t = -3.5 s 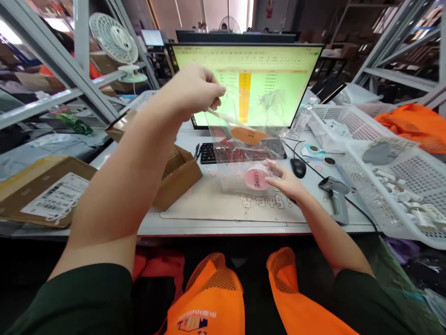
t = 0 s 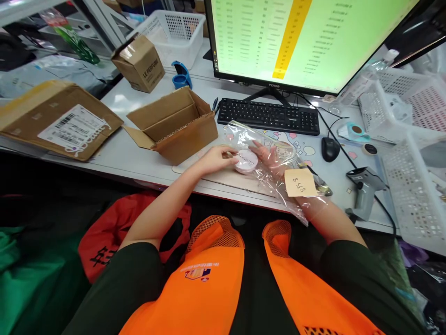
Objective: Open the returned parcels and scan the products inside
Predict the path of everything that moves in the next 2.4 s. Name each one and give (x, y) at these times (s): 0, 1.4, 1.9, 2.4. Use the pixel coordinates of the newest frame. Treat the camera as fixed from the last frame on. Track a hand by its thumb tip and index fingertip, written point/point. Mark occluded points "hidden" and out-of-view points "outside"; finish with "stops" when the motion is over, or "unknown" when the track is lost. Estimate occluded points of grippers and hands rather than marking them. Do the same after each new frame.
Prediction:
clear plastic bag with sticky note: (279, 170) (267, 171) (256, 183) (260, 186)
round pink container: (245, 162) (226, 163) stops
left hand: (237, 160)/(236, 156) (218, 174)/(219, 156) (223, 159)/(235, 152) (290, 121)/(287, 113)
right hand: (266, 141)/(245, 143) (286, 125)/(289, 116) (299, 137)/(300, 139) (313, 133)/(320, 139)

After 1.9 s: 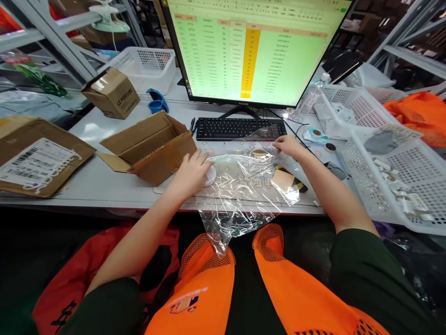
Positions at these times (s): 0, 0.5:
left hand: (205, 173)/(216, 165) (258, 132)/(255, 126)
right hand: (271, 144)/(273, 146) (278, 139)/(285, 144)

